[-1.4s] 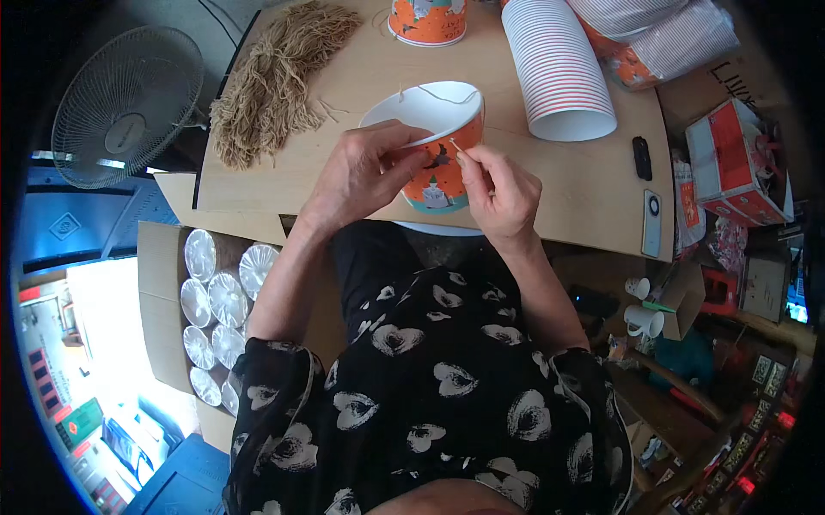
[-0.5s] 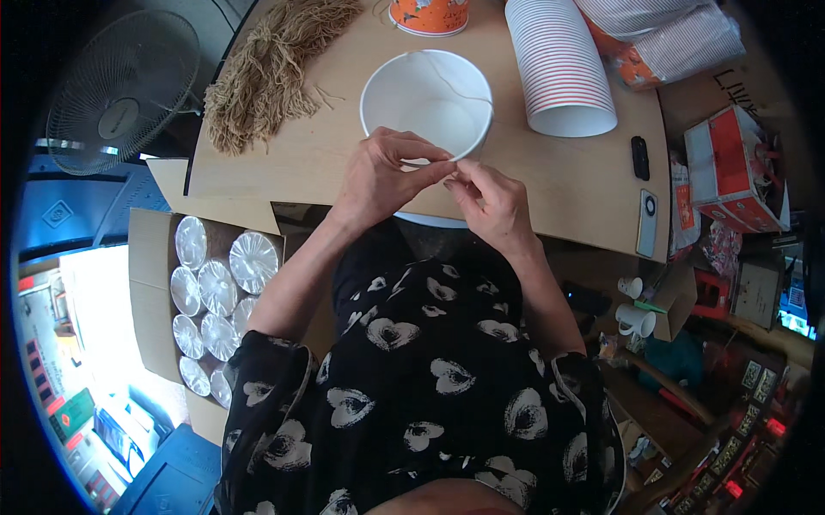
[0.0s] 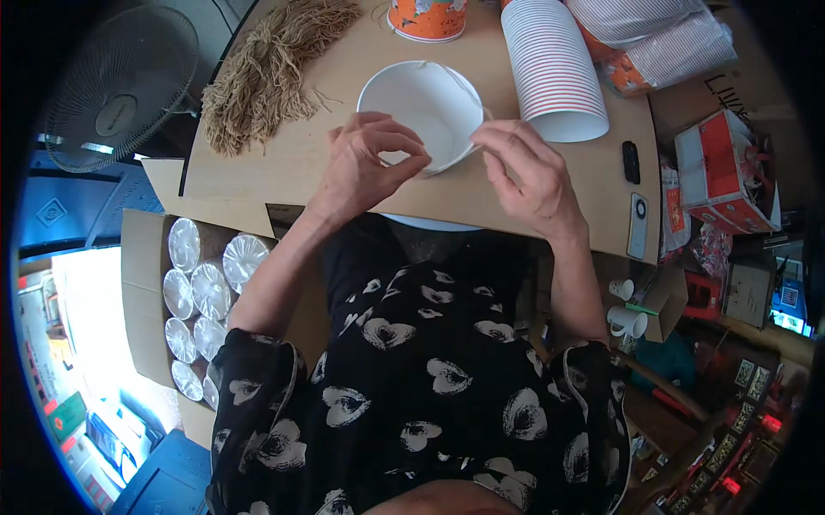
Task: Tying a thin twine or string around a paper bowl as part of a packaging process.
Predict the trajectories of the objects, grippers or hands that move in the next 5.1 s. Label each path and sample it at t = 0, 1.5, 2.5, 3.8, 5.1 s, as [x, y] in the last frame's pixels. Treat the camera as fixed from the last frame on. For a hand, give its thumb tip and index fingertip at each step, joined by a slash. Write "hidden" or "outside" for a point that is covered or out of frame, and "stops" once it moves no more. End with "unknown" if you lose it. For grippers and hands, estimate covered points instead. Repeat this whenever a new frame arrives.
orange printed paper bowl: [420, 116] [425, 122] [435, 128] [438, 132] [442, 130]
thin tan twine strand: [485, 113] [427, 129] [458, 130] [446, 129] [461, 125]
left hand: [418, 160]/[418, 152] [429, 147]/[440, 161] [435, 137]/[445, 143] [425, 138]/[425, 138] [425, 142]/[422, 136]
right hand: [492, 152]/[481, 136] [456, 157]/[456, 151] [472, 131]/[472, 131] [465, 122]/[461, 124] [465, 117]/[454, 111]

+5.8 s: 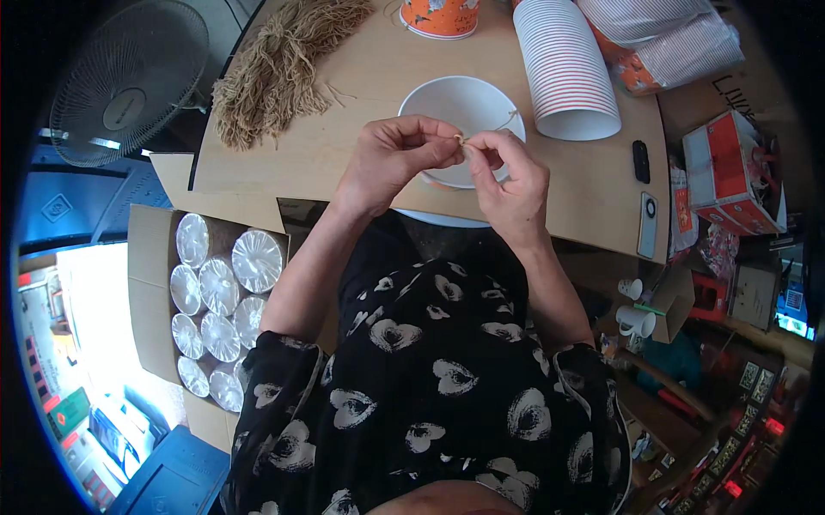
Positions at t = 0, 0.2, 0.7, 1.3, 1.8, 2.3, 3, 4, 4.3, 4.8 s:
orange printed paper bowl: [460, 127] [461, 128] [460, 131] [461, 130] [462, 133] [466, 139] [471, 141] [477, 149] [479, 159] [488, 158]
thin tan twine strand: [464, 140] [465, 139] [467, 143] [467, 146] [466, 155] [466, 149] [466, 151] [487, 171] [486, 174] [551, 162]
left hand: [451, 143]/[455, 136] [453, 142]/[457, 136] [458, 149]/[461, 144] [459, 148]/[461, 146] [457, 155]/[456, 149] [450, 151]/[456, 134] [445, 153]/[452, 125] [466, 178]/[467, 171] [463, 178]/[463, 170] [429, 192]/[438, 183]
right hand: [469, 150]/[475, 144] [469, 151]/[475, 145] [475, 143]/[467, 146] [475, 140]/[466, 134] [474, 148]/[467, 147] [476, 143]/[470, 147] [482, 142]/[478, 149] [497, 169]/[501, 164] [497, 176]/[505, 170] [578, 160]/[571, 160]

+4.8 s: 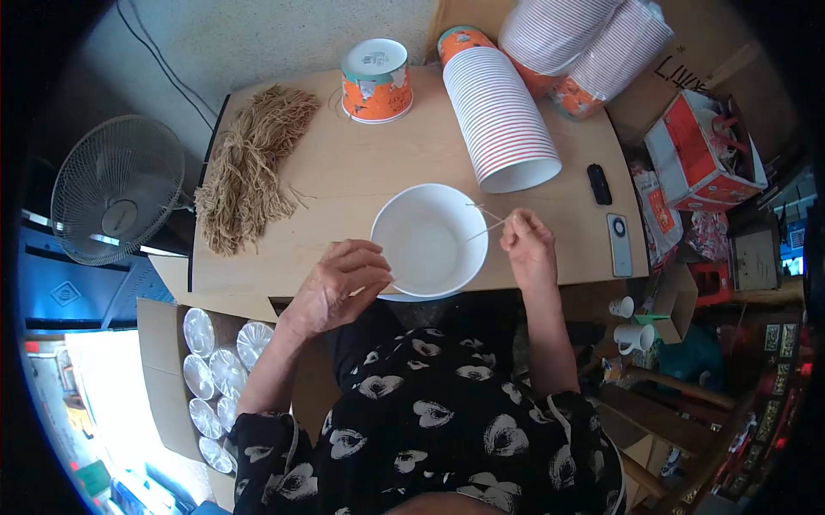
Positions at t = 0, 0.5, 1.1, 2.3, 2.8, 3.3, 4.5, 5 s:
orange printed paper bowl: [429, 241] [441, 149] [371, 70] [371, 92] stops
orange printed paper bowl: [521, 174] [521, 174] [521, 174] [521, 173] [525, 178] [430, 207] [407, 194] [407, 194]
thin tan twine strand: hidden hidden hidden hidden hidden [293, 193] [357, 253] [437, 301]
left hand: [381, 284]/[385, 276] [380, 164]/[383, 154] [341, 100]/[342, 102] [513, 156]/[520, 141] [508, 159]/[512, 142] [344, 196]/[343, 187] [450, 311]/[451, 282] [440, 278]/[435, 253]
right hand: [518, 216]/[512, 218] [536, 230]/[533, 219] [531, 248]/[526, 248] [535, 160]/[519, 158] [525, 181]/[521, 180] [450, 247]/[453, 242] [473, 266]/[429, 280] [478, 293]/[474, 298]

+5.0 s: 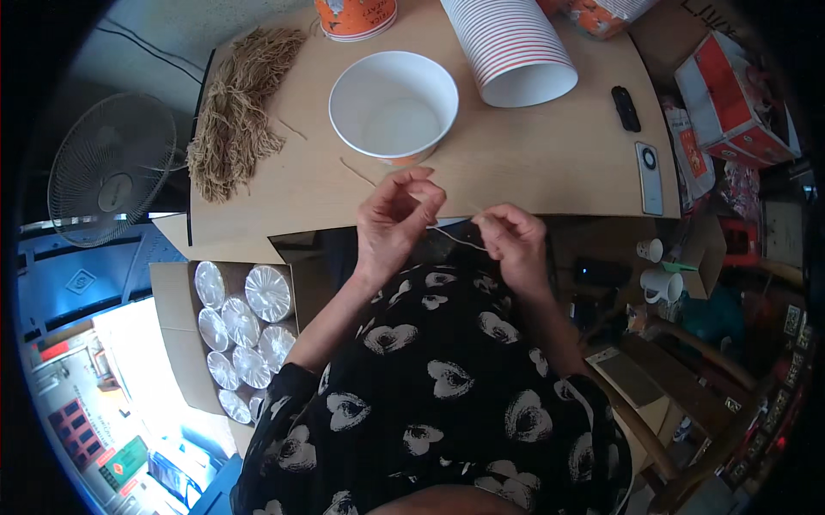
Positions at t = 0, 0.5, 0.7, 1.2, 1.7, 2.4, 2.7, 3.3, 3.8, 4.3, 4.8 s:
orange printed paper bowl: [393, 107] [397, 118] [405, 122] [444, 162] [423, 172] [425, 163] [423, 162] [420, 161] [377, 135] stops
thin tan twine strand: [434, 228] [516, 222] [506, 221] [503, 144] [468, 158] [467, 157] [473, 163] [470, 150] [404, 152] [406, 151] [429, 203]
left hand: [436, 200]/[429, 171] [387, 181]/[376, 144] [388, 188]/[386, 157] [382, 176]/[388, 169] [386, 170]/[395, 157] [384, 174]/[396, 156] [392, 155]/[399, 156] [388, 173]/[394, 165] [385, 170]/[386, 151] [390, 175]/[391, 154] [410, 184]/[411, 170]
right hand: [484, 218]/[480, 224] [597, 210]/[585, 199] [570, 197]/[556, 188] [507, 143]/[503, 131] [441, 166]/[438, 155] [435, 171]/[431, 157] [431, 175]/[427, 160] [430, 164]/[431, 152] [411, 162]/[410, 172] [410, 160]/[412, 172] [428, 166]/[429, 179]

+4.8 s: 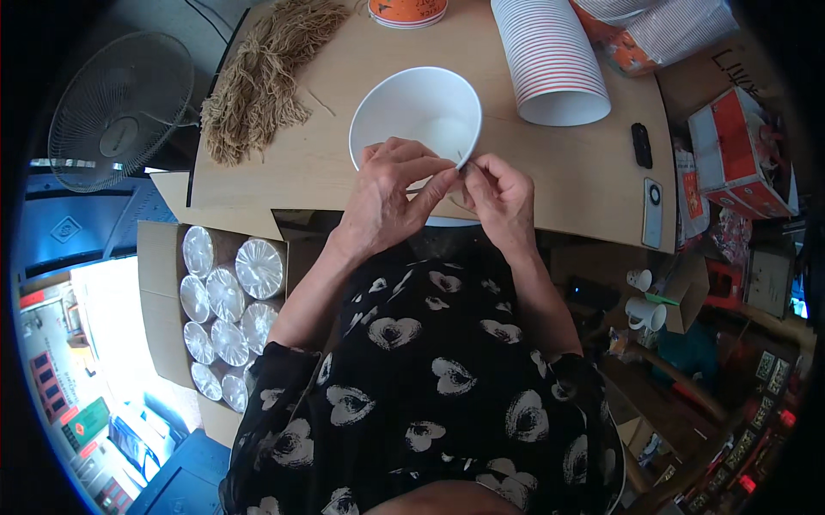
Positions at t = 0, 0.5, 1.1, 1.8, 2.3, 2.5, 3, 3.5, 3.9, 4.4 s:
orange printed paper bowl: [416, 126] [433, 122] [416, 112] stops
thin tan twine strand: [459, 202] [476, 212] [492, 223] [536, 154] [550, 156] [543, 155] [533, 152] [525, 156] [523, 156] [516, 154]
left hand: [447, 180]/[450, 167] [472, 176]/[481, 162] [474, 170]/[482, 156] [533, 139]/[528, 150] [533, 150]/[529, 161] [532, 150]/[527, 162] [518, 151]/[518, 161] [507, 161]/[516, 161] [502, 162]/[515, 152] [505, 161]/[507, 147]
right hand: [465, 166]/[462, 178] [487, 171]/[491, 164] [501, 157]/[505, 152] [546, 154]/[543, 147] [563, 153]/[555, 148] [554, 159]/[550, 153] [548, 150]/[543, 152] [538, 148]/[532, 153] [533, 145]/[528, 151] [520, 145]/[520, 152]

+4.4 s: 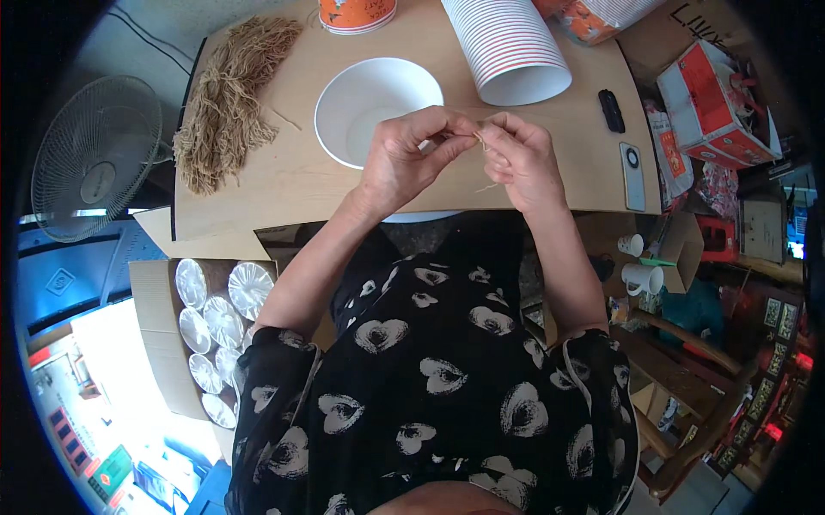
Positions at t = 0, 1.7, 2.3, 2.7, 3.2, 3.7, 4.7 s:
thin tan twine strand: [480, 136] [460, 125] [466, 125] [467, 130] [471, 135] [478, 141] [472, 143]
left hand: [470, 145]/[469, 130] [447, 125]/[454, 119] [452, 124]/[458, 122] [456, 132]/[456, 128] [458, 141]/[457, 130] [459, 141]/[464, 137] [461, 140]/[465, 138]
right hand: [482, 127]/[484, 134] [465, 133]/[466, 124] [470, 132]/[471, 127] [472, 133]/[471, 134] [475, 132]/[473, 137] [488, 118]/[479, 124] [475, 131]/[473, 136]

